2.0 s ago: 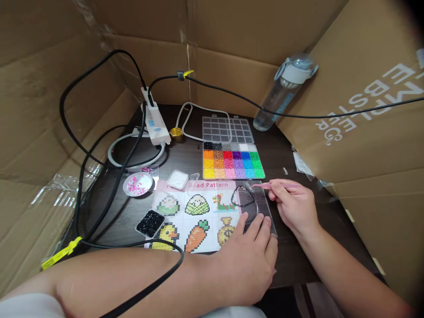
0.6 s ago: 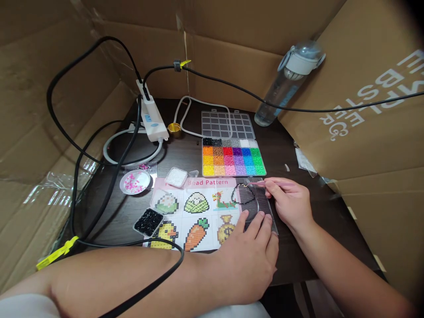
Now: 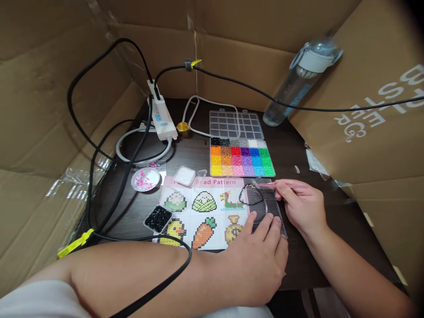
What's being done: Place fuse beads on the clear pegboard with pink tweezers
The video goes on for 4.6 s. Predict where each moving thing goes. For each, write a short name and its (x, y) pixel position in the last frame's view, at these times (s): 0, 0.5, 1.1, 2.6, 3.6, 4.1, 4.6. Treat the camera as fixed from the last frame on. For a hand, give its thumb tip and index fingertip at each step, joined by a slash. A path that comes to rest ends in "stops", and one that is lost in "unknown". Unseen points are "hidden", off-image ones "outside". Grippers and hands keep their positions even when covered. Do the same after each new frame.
pink tweezers: (280, 186) (281, 185) (290, 181) (250, 165) (276, 161) (289, 187) (284, 188)
right hand: (275, 181)/(272, 185) (279, 181)/(276, 181) (288, 175)/(283, 176) (246, 164)/(241, 167) (264, 158)/(261, 159) (287, 186)/(283, 184) (276, 185)/(271, 187)

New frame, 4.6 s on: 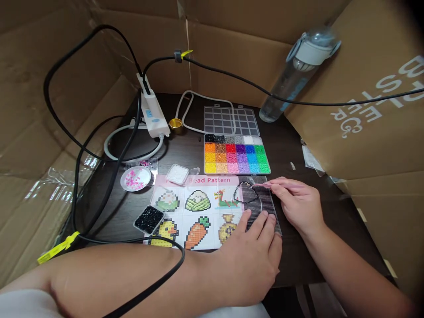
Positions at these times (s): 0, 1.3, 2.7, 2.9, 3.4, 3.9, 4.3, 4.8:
pink tweezers: (278, 185) (277, 185) (244, 163) (243, 163) (242, 165) (262, 160) (281, 184) (277, 183)
right hand: (270, 183)/(265, 185) (271, 183)/(267, 183) (237, 164)/(234, 166) (236, 164)/(234, 166) (236, 164)/(232, 168) (257, 158)/(250, 160) (275, 182)/(270, 182) (271, 182)/(265, 183)

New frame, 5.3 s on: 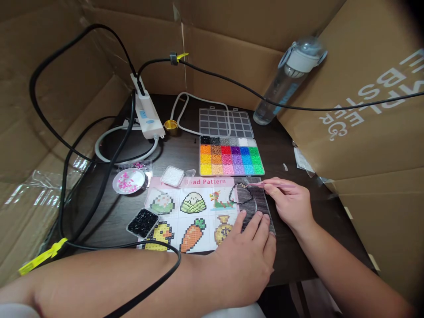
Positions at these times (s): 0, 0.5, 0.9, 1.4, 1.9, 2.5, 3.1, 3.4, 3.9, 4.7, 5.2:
pink tweezers: (270, 185) (271, 186) (277, 181) (281, 179) (281, 178) (248, 157) (242, 165) (241, 165) (241, 165) (272, 174) (273, 187)
right hand: (265, 184)/(260, 185) (265, 183)/(261, 184) (273, 180)/(272, 178) (276, 177)/(275, 176) (276, 177)/(276, 175) (238, 157)/(234, 158) (234, 165)/(232, 168) (235, 164)/(231, 168) (235, 165)/(231, 169) (266, 172)/(261, 172) (267, 185)/(265, 187)

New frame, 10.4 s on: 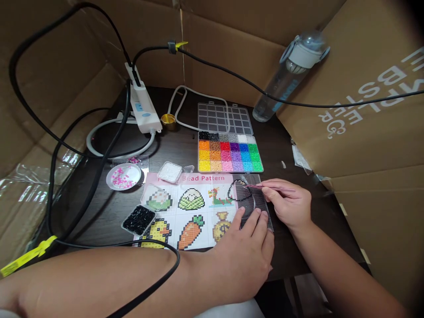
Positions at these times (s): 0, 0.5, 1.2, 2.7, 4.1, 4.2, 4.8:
pink tweezers: (271, 188) (269, 188) (269, 188) (275, 173) (239, 163) stops
right hand: (264, 187)/(258, 185) (262, 187)/(257, 187) (262, 187)/(257, 186) (266, 172)/(261, 170) (232, 162)/(229, 163) stops

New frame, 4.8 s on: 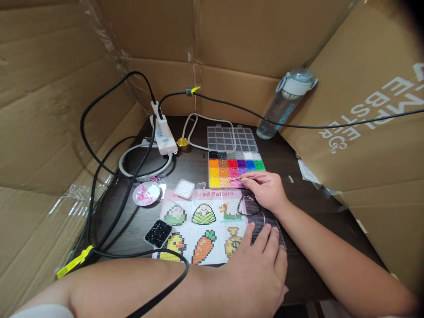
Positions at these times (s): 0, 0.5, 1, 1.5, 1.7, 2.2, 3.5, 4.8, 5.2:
pink tweezers: (248, 178) (248, 178) (263, 174) (279, 197) (279, 197) (277, 197) (249, 175) stops
right hand: (242, 178)/(238, 179) (241, 178)/(238, 180) (255, 173)/(252, 173) (273, 195)/(270, 196) (273, 195)/(269, 197) (272, 195)/(270, 201) (243, 173)/(240, 175) (243, 176)/(239, 179) (242, 178)/(238, 180)

